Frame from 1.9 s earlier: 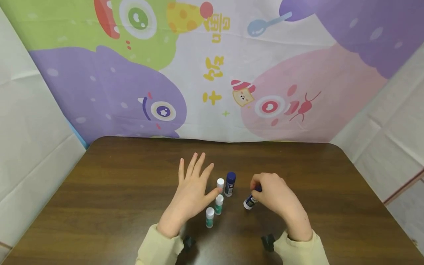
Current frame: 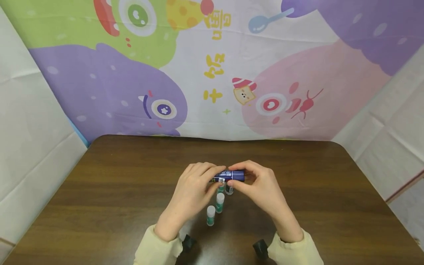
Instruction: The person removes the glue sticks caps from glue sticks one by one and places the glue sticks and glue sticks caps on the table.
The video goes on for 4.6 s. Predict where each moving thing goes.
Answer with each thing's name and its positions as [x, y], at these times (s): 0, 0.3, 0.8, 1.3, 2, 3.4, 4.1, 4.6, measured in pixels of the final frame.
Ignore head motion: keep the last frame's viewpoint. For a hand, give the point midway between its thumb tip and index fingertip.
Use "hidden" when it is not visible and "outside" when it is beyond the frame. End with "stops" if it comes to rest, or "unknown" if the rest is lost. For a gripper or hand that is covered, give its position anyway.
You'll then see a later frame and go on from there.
dark blue glue stick: [221, 177] [221, 176] [220, 176] [219, 176] [221, 177] [220, 176] [220, 177] [209, 169]
dark blue glue stick cap: [239, 175] [239, 175] [236, 175] [236, 175] [238, 176] [237, 175] [237, 176] [247, 170]
left hand: [221, 173] [221, 171] [219, 172] [219, 173] [220, 173] [219, 173] [219, 174] [206, 167]
right hand: [226, 174] [225, 173] [225, 174] [225, 175] [226, 175] [226, 175] [226, 176] [235, 169]

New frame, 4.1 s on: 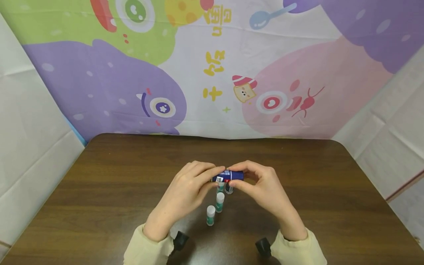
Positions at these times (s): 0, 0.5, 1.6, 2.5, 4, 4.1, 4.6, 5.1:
dark blue glue stick: [220, 176] [209, 168] [198, 163] [187, 160] [180, 169] [181, 170] [181, 173] [181, 175]
dark blue glue stick cap: [237, 175] [247, 169] [247, 168] [254, 164] [253, 171] [253, 172] [252, 176] [253, 178]
left hand: [220, 174] [206, 166] [196, 161] [186, 159] [182, 166] [182, 167] [182, 170] [182, 171]
right hand: [227, 175] [236, 168] [237, 167] [244, 162] [246, 169] [246, 170] [245, 174] [247, 175]

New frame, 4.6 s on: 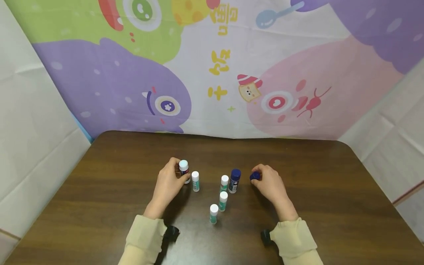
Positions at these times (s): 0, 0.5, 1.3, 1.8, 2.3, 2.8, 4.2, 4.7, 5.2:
left hand: [185, 169] [185, 170] [182, 169] [182, 168] [183, 169] [182, 169] [198, 171] [198, 176] [197, 183]
right hand: [248, 174] [251, 175] [251, 178] [251, 179] [251, 179] [250, 176] [238, 164] [233, 166] [227, 169]

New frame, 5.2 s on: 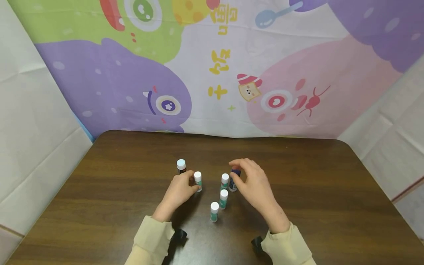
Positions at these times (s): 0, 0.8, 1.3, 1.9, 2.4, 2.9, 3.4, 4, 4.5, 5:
green glue stick: [199, 185] [199, 177] [203, 177] [209, 172] [211, 170] [214, 171] stops
white glue stick cap: [197, 176] [205, 171] [215, 174] [220, 172] [223, 171] [226, 172] [225, 174] [225, 173] [226, 173] [228, 172]
left hand: [198, 182] [200, 176] [205, 176] [208, 170] [210, 168] [213, 169] stops
right hand: [228, 168] [219, 167] [216, 170] [216, 171] [216, 170] [217, 171] [216, 172] [215, 172] [216, 171] [219, 170]

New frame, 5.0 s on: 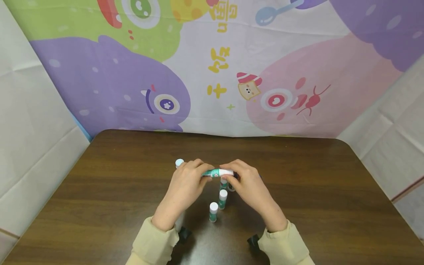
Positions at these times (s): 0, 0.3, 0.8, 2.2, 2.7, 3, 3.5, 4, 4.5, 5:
green glue stick: [213, 173] [213, 172] [207, 168] [203, 171] [201, 175] [201, 176] stops
white glue stick cap: [228, 172] [231, 171] [238, 167] [252, 166] [249, 174] [246, 179] [244, 184] [246, 188] stops
left hand: [211, 173] [210, 172] [206, 168] [202, 172] [199, 174] [199, 175] [197, 176] stops
right hand: [219, 170] [222, 169] [229, 165] [244, 165] [243, 169] [241, 173] [239, 181] [243, 186] stops

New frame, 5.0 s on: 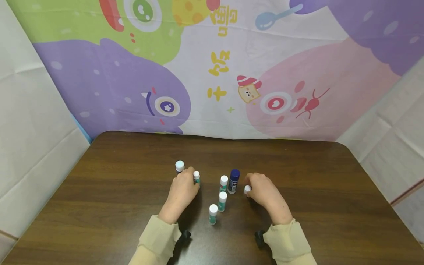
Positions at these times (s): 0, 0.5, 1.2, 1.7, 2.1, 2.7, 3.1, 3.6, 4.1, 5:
green glue stick: [223, 188] [223, 188] [223, 188] [223, 188] [219, 184] [214, 177] stops
left hand: [195, 179] [197, 174] [207, 174] [210, 175] [211, 176] [214, 174] stops
right hand: [243, 185] [237, 174] [221, 176] [219, 178] [220, 178] [218, 175] stops

